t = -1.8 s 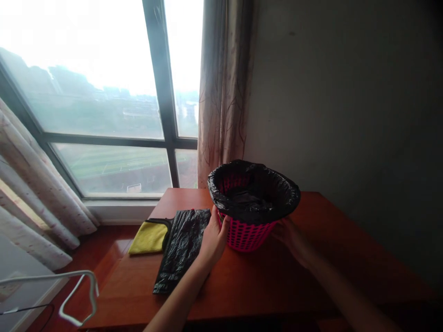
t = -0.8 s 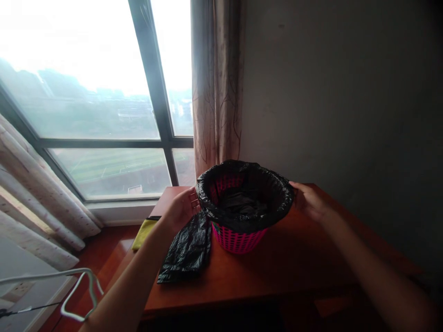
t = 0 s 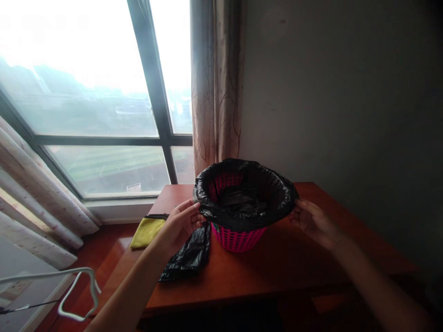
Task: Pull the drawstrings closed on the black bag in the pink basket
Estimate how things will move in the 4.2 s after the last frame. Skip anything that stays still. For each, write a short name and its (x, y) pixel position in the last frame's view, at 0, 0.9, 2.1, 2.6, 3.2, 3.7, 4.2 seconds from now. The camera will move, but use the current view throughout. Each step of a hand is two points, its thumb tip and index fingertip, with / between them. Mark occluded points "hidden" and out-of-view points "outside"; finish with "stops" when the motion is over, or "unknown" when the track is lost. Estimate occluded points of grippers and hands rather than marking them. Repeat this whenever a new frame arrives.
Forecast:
left hand: (201, 206)/(201, 204) (214, 224)/(212, 227) (209, 202)/(211, 206) (199, 180)/(198, 181) (213, 154)/(214, 153) (207, 156)/(204, 157) (199, 175)/(200, 177)
right hand: (294, 201)/(292, 205) (283, 218)/(283, 229) (284, 200)/(280, 211) (293, 172)/(291, 176) (265, 164)/(267, 168) (274, 163)/(275, 162) (284, 177)/(285, 191)

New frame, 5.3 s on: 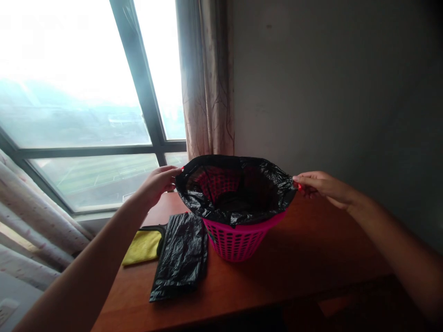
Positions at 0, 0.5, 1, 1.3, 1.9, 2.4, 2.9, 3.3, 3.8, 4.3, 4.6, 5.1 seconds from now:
right hand: (292, 180)/(298, 190) (284, 95)/(279, 104) (240, 75)/(251, 92) (244, 92)/(252, 90) (245, 90)/(252, 97) (261, 86)/(265, 97) (264, 82)/(265, 101) (239, 108)/(243, 116) (252, 137)/(252, 141) (250, 164)/(248, 163) (248, 176)/(239, 167) (243, 167)/(240, 169)

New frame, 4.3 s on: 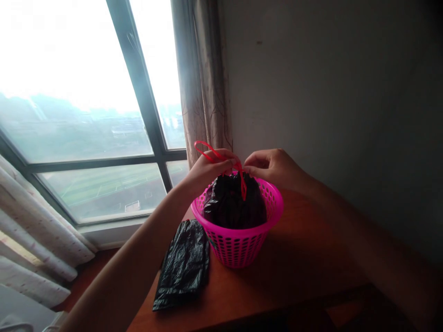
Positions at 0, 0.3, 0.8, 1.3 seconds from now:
left hand: (239, 163)/(240, 163) (239, 176)/(242, 173) (238, 168)/(241, 166) (214, 168)/(216, 177)
right hand: (244, 172)/(242, 171) (242, 183)/(234, 175) (238, 175)/(236, 176) (263, 159)/(261, 156)

